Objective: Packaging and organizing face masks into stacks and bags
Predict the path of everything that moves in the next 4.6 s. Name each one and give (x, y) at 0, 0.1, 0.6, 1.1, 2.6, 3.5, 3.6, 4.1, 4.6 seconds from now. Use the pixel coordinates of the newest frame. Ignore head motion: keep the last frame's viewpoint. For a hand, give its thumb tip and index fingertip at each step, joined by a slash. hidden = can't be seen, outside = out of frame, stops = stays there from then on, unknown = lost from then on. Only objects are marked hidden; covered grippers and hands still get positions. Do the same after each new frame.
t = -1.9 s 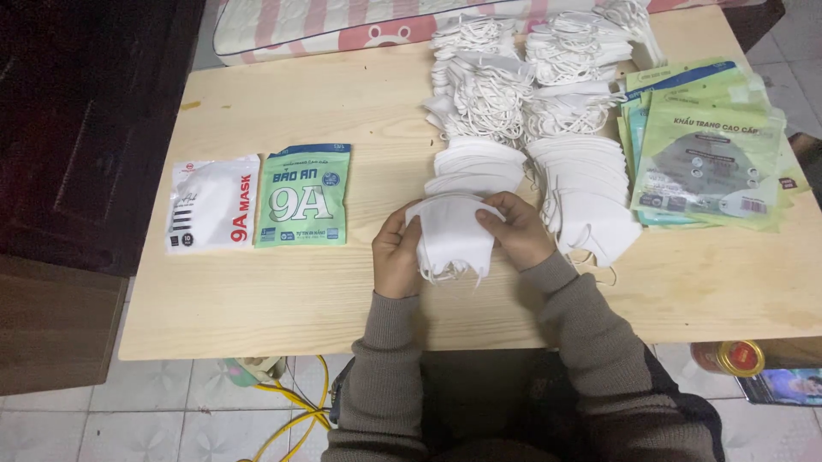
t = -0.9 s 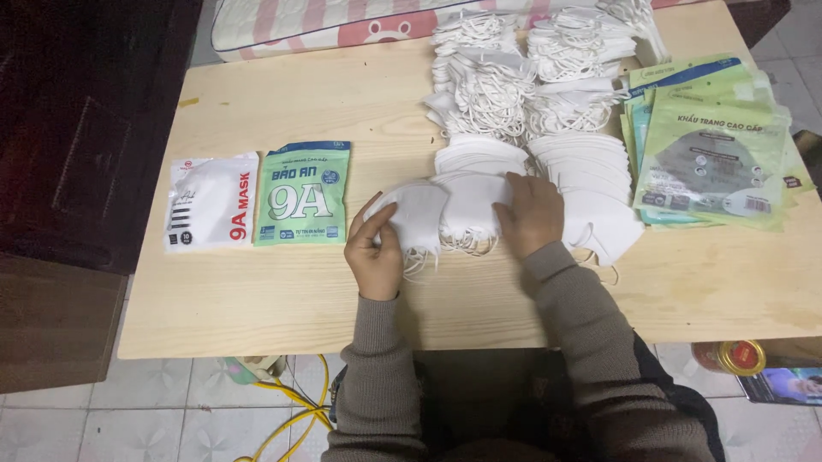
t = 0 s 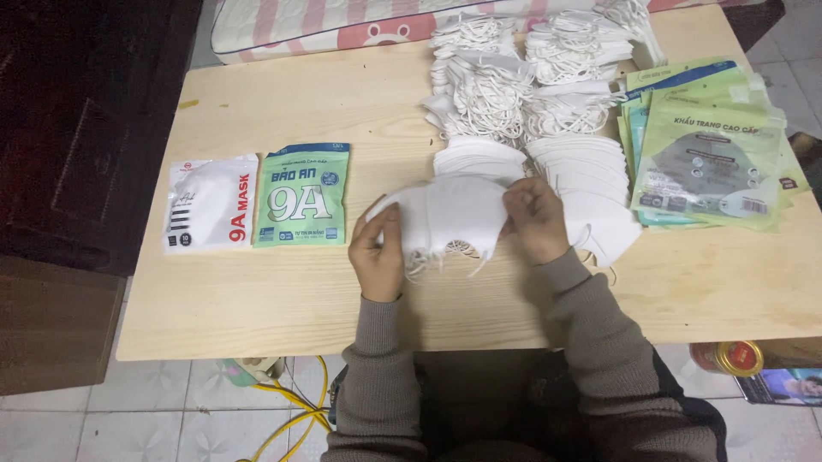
stack of white face masks: (411, 221) (418, 224) (425, 226) (414, 224) (433, 227) (412, 222) (411, 222) (418, 221) (466, 222)
white face mask: hidden hidden hidden (476, 201) (448, 221) hidden hidden hidden hidden
white face mask: hidden hidden hidden hidden hidden (471, 206) (472, 206) (498, 200) (472, 219)
left hand: (395, 214)/(397, 204) (405, 214)/(407, 207) (403, 216)/(403, 210) (389, 214)/(393, 208) (407, 218)/(413, 211) (381, 222)/(375, 196) (377, 223)/(377, 197) (395, 220)/(398, 203) (429, 196)/(438, 186)
right hand: (509, 194)/(505, 190) (497, 202)/(493, 198) (484, 203)/(489, 195) (490, 210)/(504, 173) (485, 206)/(485, 198) (488, 204)/(489, 188) (493, 197)/(496, 187) (537, 183)/(541, 172) (505, 202)/(505, 187)

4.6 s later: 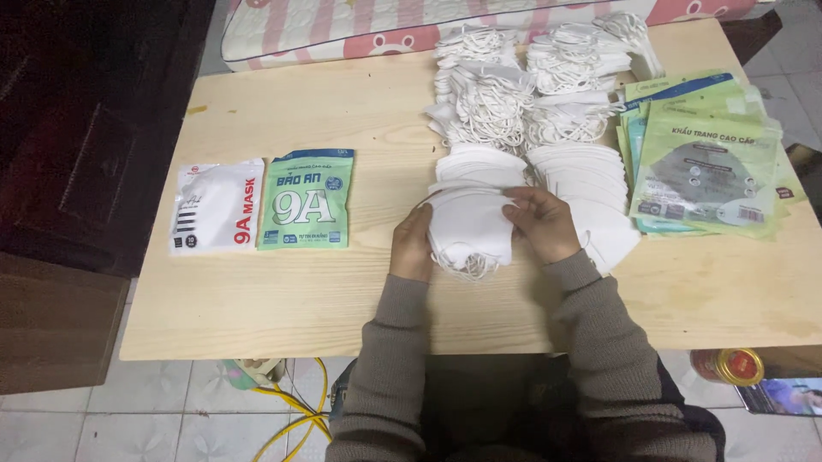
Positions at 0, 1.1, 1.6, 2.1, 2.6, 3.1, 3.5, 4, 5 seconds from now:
stack of white face masks: (467, 227) (471, 224) (393, 205) (390, 212) (412, 223) (442, 235) (458, 244) (436, 232) (412, 224)
white face mask: hidden hidden (462, 209) (482, 201) (480, 208) (469, 234) hidden hidden hidden
white face mask: hidden hidden hidden hidden hidden hidden hidden (484, 192) (492, 209)
left hand: (431, 201)/(440, 191) (441, 205)/(444, 196) (362, 209)/(364, 196) (354, 214)/(359, 201) (385, 214)/(394, 202) (413, 217)/(427, 205) (428, 219)/(437, 206) (407, 220)/(415, 205) (385, 217)/(388, 201)
right hand: (505, 208)/(506, 193) (512, 199)/(510, 191) (468, 226)/(485, 191) (501, 202)/(515, 184) (505, 194)/(508, 187) (486, 211)/(485, 208) (472, 221)/(473, 219) (493, 209)/(520, 170) (532, 187)/(535, 181)

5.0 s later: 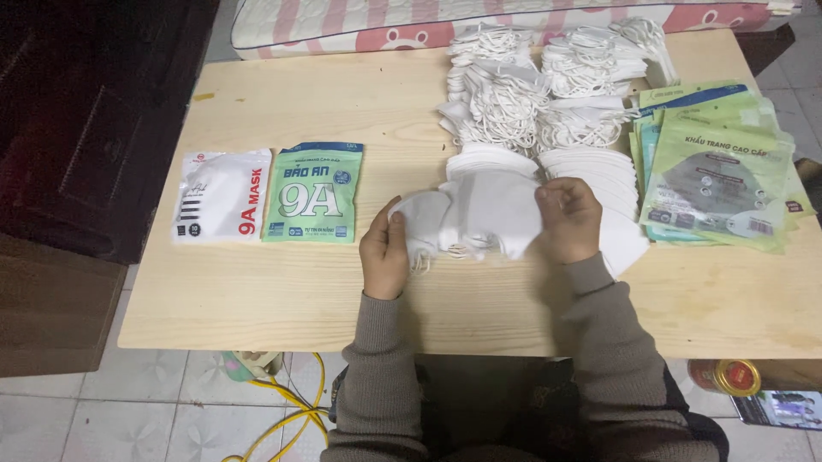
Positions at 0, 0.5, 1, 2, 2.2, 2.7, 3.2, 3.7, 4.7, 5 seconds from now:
stack of white face masks: (423, 222) (453, 240) (461, 244) (432, 215) (428, 214) (427, 215) (422, 216) (459, 241) stops
white face mask: (502, 210) (476, 240) hidden hidden hidden hidden hidden hidden hidden hidden
white face mask: hidden hidden hidden (492, 198) (492, 198) (491, 202) (493, 215) (473, 238) (480, 232) (470, 234)
left hand: (395, 214)/(399, 198) (422, 212)/(435, 200) (425, 217)/(437, 205) (411, 228)/(416, 199) (408, 226)/(412, 199) (409, 226)/(413, 199) (411, 218)/(411, 200) (441, 227)/(446, 216) (426, 224)/(441, 222) (425, 218)/(446, 216)
right hand: (543, 190)/(547, 184) (506, 210)/(512, 204) (484, 223)/(490, 211) (507, 218)/(527, 180) (513, 217)/(529, 181) (513, 215)/(522, 188) (523, 208)/(529, 190) (495, 228)/(496, 209) (515, 209)/(508, 203) (505, 217)/(500, 211)

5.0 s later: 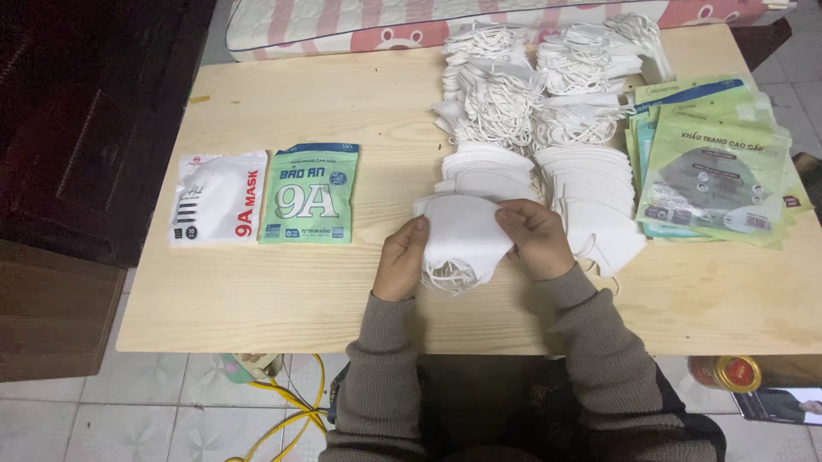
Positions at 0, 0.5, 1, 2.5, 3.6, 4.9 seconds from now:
stack of white face masks: (460, 237) (439, 228) (430, 223) (460, 239) (429, 225) (388, 210)
white face mask: hidden hidden (494, 203) (467, 236) hidden hidden
white face mask: hidden hidden hidden (486, 187) (509, 189) hidden
left hand: (421, 218)/(442, 215) (412, 223)/(408, 198) (401, 224)/(415, 209) (436, 221)/(434, 209) (403, 215)/(406, 205) (363, 212)/(360, 201)
right hand: (501, 216)/(496, 210) (503, 208)/(515, 185) (512, 210)/(526, 179) (484, 225)/(490, 215) (545, 184)/(550, 181) (483, 212)/(495, 193)

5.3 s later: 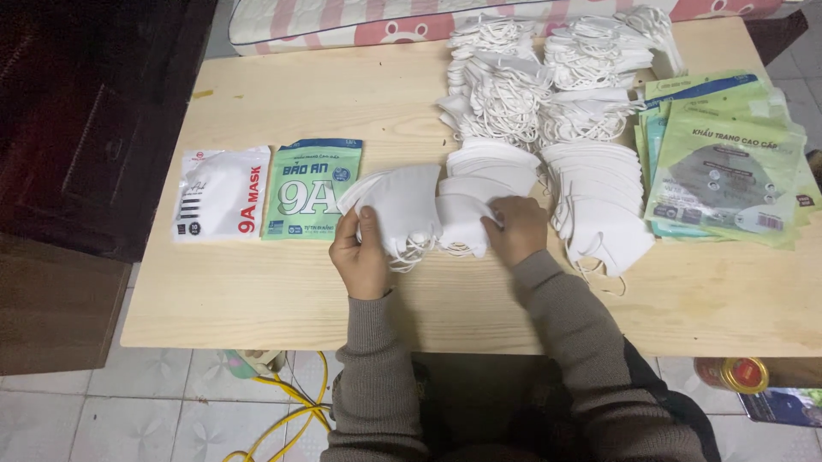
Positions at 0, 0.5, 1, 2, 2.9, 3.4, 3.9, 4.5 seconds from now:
stack of white face masks: (397, 207) (422, 218) (459, 228) (421, 212) (423, 211) (452, 218) (337, 215) (392, 217)
white face mask: (467, 216) (505, 195) (472, 226) hidden hidden hidden hidden hidden
white face mask: hidden hidden hidden (491, 204) (499, 199) (520, 187) hidden hidden
left hand: (369, 211)/(367, 199) (398, 210)/(400, 199) (421, 209)/(429, 200) (386, 206)/(387, 196) (389, 204)/(391, 197) (429, 202)/(432, 195) (301, 231)/(298, 224) (362, 211)/(366, 200)
right hand: (481, 217)/(488, 205) (533, 188)/(533, 186) (491, 215)/(497, 213) (496, 213)/(509, 179) (525, 199)/(530, 189) (555, 186)/(563, 173) (366, 192)/(357, 168) (423, 186)/(420, 172)

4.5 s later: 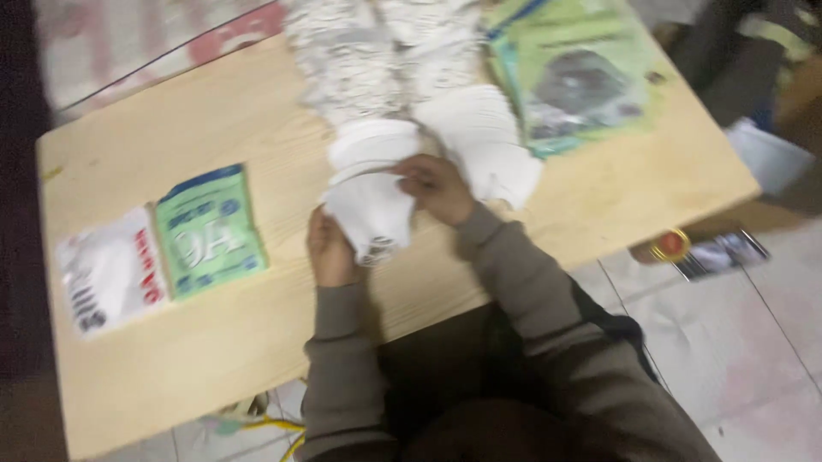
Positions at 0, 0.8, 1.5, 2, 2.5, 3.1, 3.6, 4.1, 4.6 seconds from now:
stack of white face masks: (370, 212) (456, 214) (360, 199) (369, 202) (366, 202) (409, 216) (371, 206) (376, 207) (430, 218)
white face mask: hidden hidden (445, 201) (449, 196) (467, 188) (431, 210) hidden hidden hidden
white face mask: hidden hidden hidden hidden hidden hidden (449, 201) (473, 191) (438, 218)
left hand: (337, 208)/(341, 196) (431, 201)/(430, 183) (329, 210)/(290, 189) (335, 211)/(331, 191) (355, 203)/(348, 184) (384, 204)/(384, 189) (344, 203)/(342, 190) (349, 200)/(349, 187) (400, 200)/(403, 188)
right hand: (400, 177)/(395, 162) (491, 190)/(491, 178) (478, 195)/(486, 174) (470, 202)/(480, 180) (508, 178)/(504, 170) (469, 195)/(470, 180) (468, 199)/(475, 182) (519, 170)/(522, 164) (473, 196)/(476, 189)

